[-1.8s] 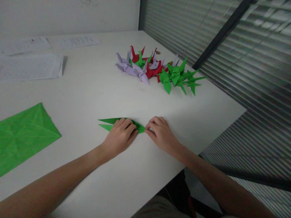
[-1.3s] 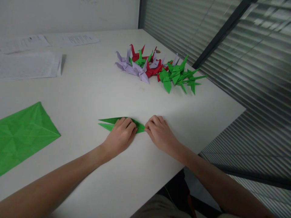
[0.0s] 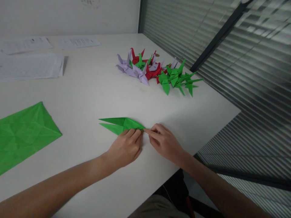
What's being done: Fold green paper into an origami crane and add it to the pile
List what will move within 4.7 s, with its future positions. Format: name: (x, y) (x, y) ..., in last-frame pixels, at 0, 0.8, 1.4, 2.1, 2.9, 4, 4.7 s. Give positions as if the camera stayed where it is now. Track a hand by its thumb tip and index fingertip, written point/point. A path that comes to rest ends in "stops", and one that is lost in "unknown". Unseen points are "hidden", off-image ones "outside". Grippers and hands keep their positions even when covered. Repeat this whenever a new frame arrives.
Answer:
green partly folded origami paper: (125, 126) (125, 126) (137, 117) (144, 123) (144, 125) stops
left hand: (140, 143)/(141, 137) (140, 144)/(141, 137) (141, 145)/(148, 136) (134, 143)/(142, 148) (136, 146)/(138, 148) (134, 147)/(139, 149) (128, 146)/(141, 146)
right hand: (150, 135)/(143, 132) (152, 138)/(143, 133) (147, 125)/(145, 115) (143, 130)/(144, 130) (143, 134)/(144, 128) (141, 136)/(140, 124) (141, 136)/(140, 124)

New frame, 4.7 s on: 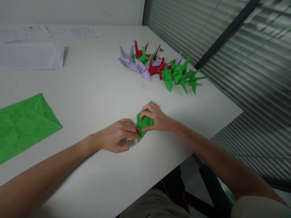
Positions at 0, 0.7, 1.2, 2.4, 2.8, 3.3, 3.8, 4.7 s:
left hand: (128, 142)/(142, 142) (127, 141)/(138, 145) (128, 141)/(138, 146) (130, 143)/(141, 145) (129, 144)/(141, 146) (136, 147)/(145, 142) (137, 147)/(145, 143) (137, 151)/(144, 144)
right hand: (141, 132)/(141, 120) (141, 132)/(141, 120) (141, 132)/(141, 120) (140, 132)/(141, 120) (140, 131)/(140, 118) (140, 130)/(141, 118) (140, 130)/(142, 116) (141, 129)/(136, 107)

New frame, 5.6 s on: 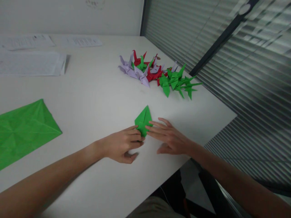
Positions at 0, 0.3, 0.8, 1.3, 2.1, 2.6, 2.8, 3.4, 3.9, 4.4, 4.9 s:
green partly folded origami paper: (144, 122) (144, 122) (144, 123) (143, 122) (143, 122) (143, 122) (142, 123) (142, 123) (135, 120) (134, 121) (133, 118)
left hand: (138, 155)/(145, 149) (137, 156)/(145, 149) (137, 156)/(144, 149) (137, 156)/(144, 149) (137, 157)/(145, 148) (137, 156)/(145, 148) (137, 157)/(145, 148) (139, 155)/(144, 148) (137, 135)/(139, 129) (133, 132)/(136, 127) (130, 126)/(130, 127)
right hand: (156, 155)/(145, 133) (155, 142)/(147, 127) (152, 131)/(147, 119) (143, 121)/(146, 112) (138, 139)/(132, 123) (140, 138)/(132, 119) (140, 135)/(133, 116) (148, 108)/(142, 96) (149, 116)/(141, 115) (139, 131)/(136, 122) (138, 132)/(134, 118)

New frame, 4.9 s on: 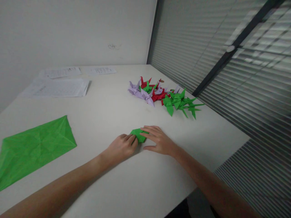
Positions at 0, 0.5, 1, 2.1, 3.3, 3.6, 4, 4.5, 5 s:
green partly folded origami paper: (138, 136) (142, 141) (139, 137) stops
left hand: (135, 143)/(135, 145) (137, 138)/(139, 131) (138, 144)/(138, 142) (136, 141)/(136, 144) (135, 138)/(132, 142) (134, 139)/(130, 142) (133, 139)/(128, 141) (145, 156)/(144, 145) (144, 158)/(141, 145)
right hand: (143, 149)/(140, 136) (143, 134)/(141, 134) (141, 146)/(139, 143) (140, 141)/(141, 142) (141, 138)/(145, 140) stops

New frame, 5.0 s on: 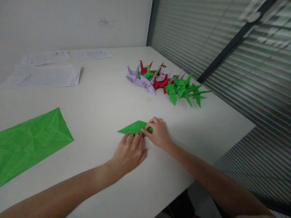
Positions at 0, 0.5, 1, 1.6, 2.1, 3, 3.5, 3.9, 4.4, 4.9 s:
green partly folded origami paper: (139, 128) (139, 128) (139, 128) (141, 131) (141, 133) (144, 134) stops
left hand: (146, 150)/(143, 137) (146, 150)/(140, 140) (145, 150)/(140, 142) (142, 139)/(139, 134) (144, 146)/(142, 141) (142, 145)/(141, 145) (141, 141)/(139, 144) (142, 146)/(138, 148) (142, 144)/(145, 139) (141, 146)/(144, 144)
right hand: (141, 129)/(146, 132) (142, 129)/(150, 132) (153, 128)/(155, 128) (149, 143)/(142, 141) (144, 142)/(144, 143) (148, 134)/(149, 137) (147, 133)/(151, 133) stops

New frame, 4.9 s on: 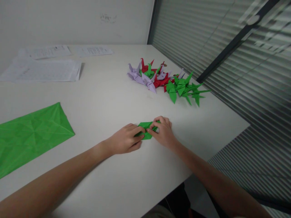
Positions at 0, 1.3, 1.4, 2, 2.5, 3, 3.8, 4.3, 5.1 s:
left hand: (142, 142)/(144, 140) (143, 145)/(147, 138) (142, 146)/(146, 139) (143, 144)/(146, 139) (141, 135)/(139, 135) (142, 139)/(146, 132) (143, 137)/(142, 135) (143, 137)/(140, 138) (142, 138)/(139, 140)
right hand: (147, 128)/(150, 130) (147, 148)/(145, 134) (149, 145)/(147, 133) (150, 142)/(146, 133) (144, 138)/(143, 132) (144, 124)/(145, 120) (145, 138)/(146, 135) (144, 137)/(144, 138) (145, 128)/(150, 131)

